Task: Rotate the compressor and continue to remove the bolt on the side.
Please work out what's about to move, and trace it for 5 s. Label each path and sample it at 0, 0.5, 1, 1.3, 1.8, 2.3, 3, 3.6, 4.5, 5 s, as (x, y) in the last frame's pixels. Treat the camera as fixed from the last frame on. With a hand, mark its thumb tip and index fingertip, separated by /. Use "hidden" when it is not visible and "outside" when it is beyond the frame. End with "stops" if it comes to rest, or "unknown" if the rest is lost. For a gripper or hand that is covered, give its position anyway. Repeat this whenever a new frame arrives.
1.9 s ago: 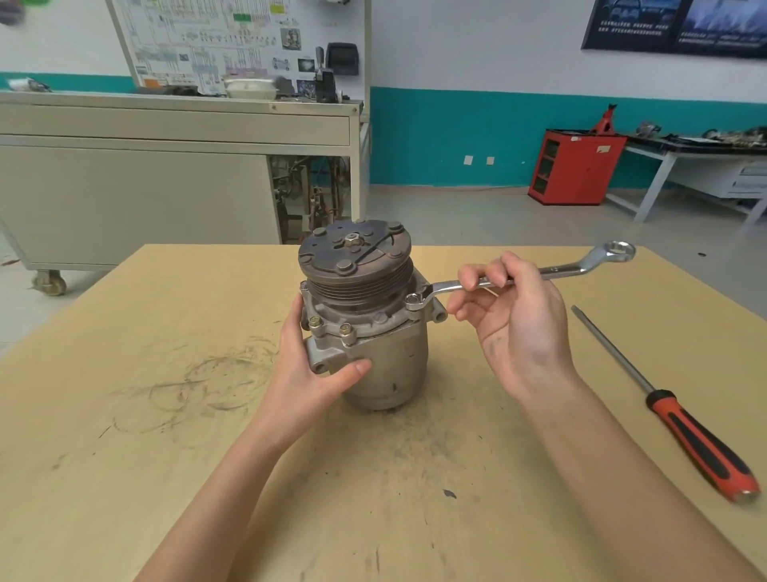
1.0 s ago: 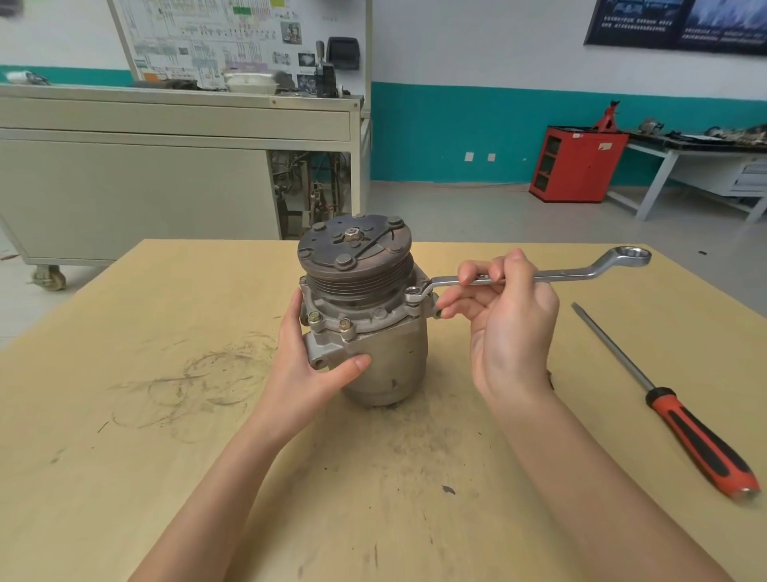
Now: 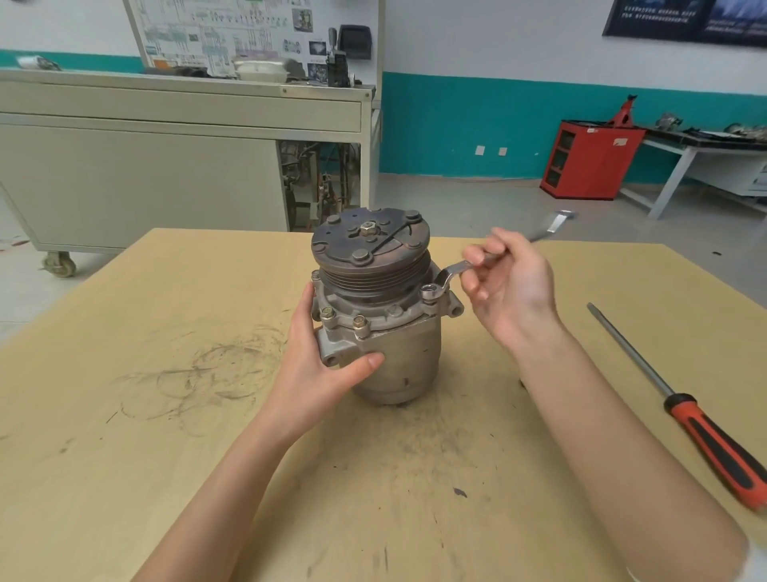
silver offset ring wrench: (497, 253) (549, 264) (533, 264) (464, 236) (553, 304) (454, 233) (552, 322) (478, 238) (555, 304) (452, 232)
right hand: (489, 234)/(497, 254) (519, 246)/(512, 263) (511, 244)/(509, 269) (454, 221)/(467, 231) (515, 270)/(491, 289) (441, 211)/(450, 227) (507, 286)/(491, 292) (471, 216)/(468, 236) (511, 271)/(487, 287) (442, 208)/(439, 224)

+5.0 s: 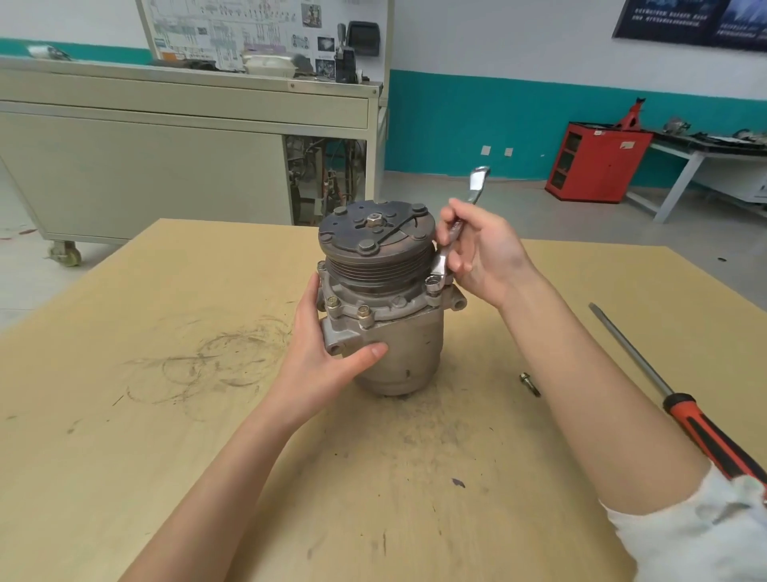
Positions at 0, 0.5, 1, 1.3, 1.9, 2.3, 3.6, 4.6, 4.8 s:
silver offset ring wrench: (458, 227) (558, 270) (466, 227) (536, 228) (469, 234) (535, 239) (478, 265) (513, 243) (457, 226)
right hand: (449, 203)/(445, 218) (513, 240)/(496, 266) (463, 201)/(460, 222) (526, 199)/(502, 231) (468, 210)/(463, 230) (527, 213)/(502, 242) (429, 284)/(431, 286) (486, 225)/(468, 235) (438, 203)/(428, 221)

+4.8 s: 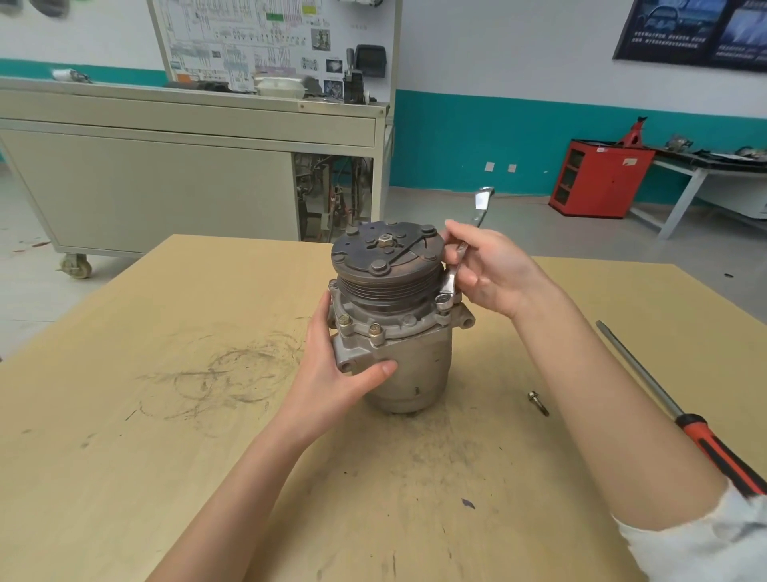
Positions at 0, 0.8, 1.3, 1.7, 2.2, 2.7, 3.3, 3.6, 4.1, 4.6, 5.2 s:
silver offset ring wrench: (465, 246) (566, 326) (485, 239) (564, 304) (565, 324) (489, 254) (578, 295) (554, 346) (481, 244) (572, 293) (497, 251)
right hand: (447, 224)/(438, 242) (521, 298)/(493, 317) (479, 212)/(473, 237) (540, 274)/(501, 296) (533, 293)/(504, 309) (479, 236)/(482, 254) (532, 259)/(489, 274) (506, 305)/(473, 307) (470, 228)/(466, 245) (516, 258)/(483, 275) (483, 235)/(475, 253)

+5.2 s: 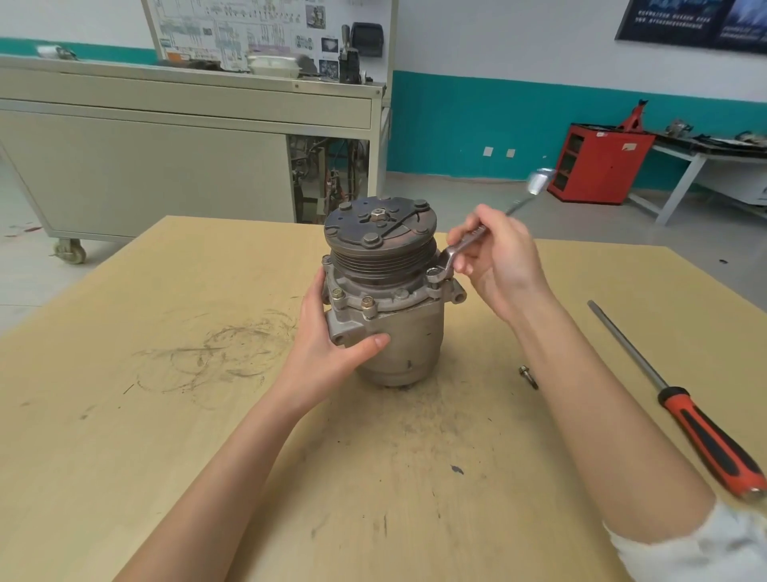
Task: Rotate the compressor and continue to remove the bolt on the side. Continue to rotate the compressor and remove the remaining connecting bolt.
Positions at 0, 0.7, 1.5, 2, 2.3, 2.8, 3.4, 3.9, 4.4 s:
silver offset ring wrench: (488, 226) (470, 273) (555, 357) (618, 308) (554, 328) (547, 318) (547, 335) (491, 252) (549, 334)
short hex-head bolt: (434, 283) (435, 281) (545, 375) (533, 374) stops
short hex-head bolt: (369, 307) (369, 307) (369, 307) (369, 307) (434, 310) stops
left hand: (391, 335)/(327, 262) (390, 337)/(329, 262) (416, 342)/(317, 272) (425, 345)/(317, 276) (429, 350)/(333, 273) stops
right hand: (475, 210)/(467, 227) (431, 282)/(437, 278) (539, 363)/(544, 370) (562, 279)/(554, 279) (499, 306)/(497, 306) (496, 303)/(495, 310) (486, 313)/(482, 320) (466, 229)/(460, 232) (502, 285)/(470, 324)

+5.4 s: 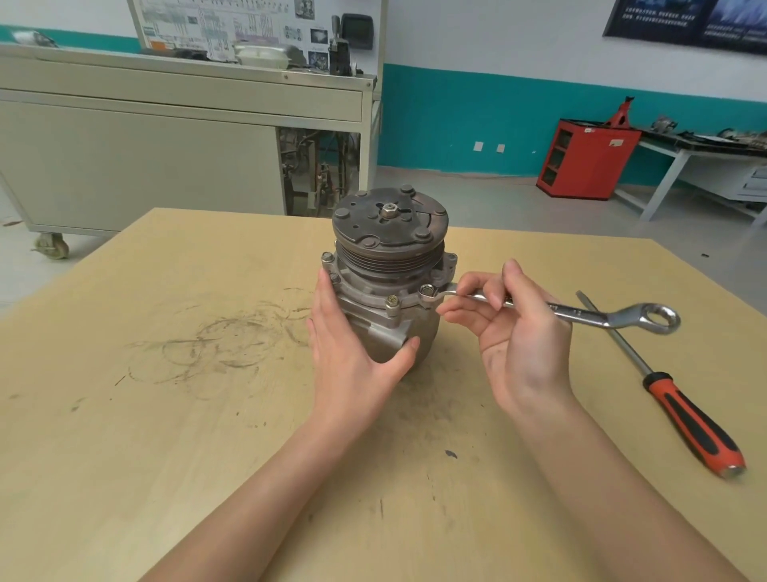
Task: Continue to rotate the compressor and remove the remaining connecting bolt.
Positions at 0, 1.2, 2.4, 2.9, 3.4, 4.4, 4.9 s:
silver offset ring wrench: (542, 308) (487, 228) (545, 298) (499, 240) (526, 343) (545, 304) (540, 317)
right hand: (502, 262)/(498, 314) (464, 202)/(481, 237) (504, 252)/(502, 301) (474, 210)/(492, 243) (485, 284)/(464, 318) (502, 292)/(464, 284) unknown

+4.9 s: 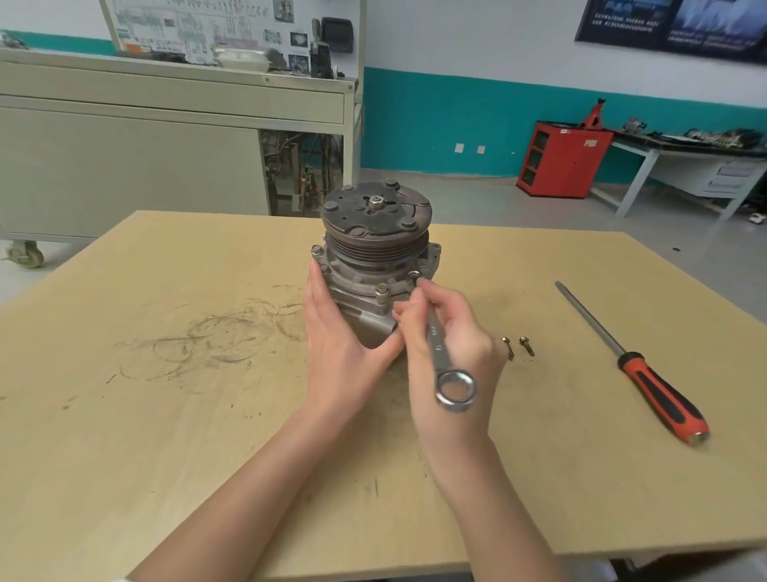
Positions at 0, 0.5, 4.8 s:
silver offset ring wrench: (519, 297) (515, 310) (354, 329)

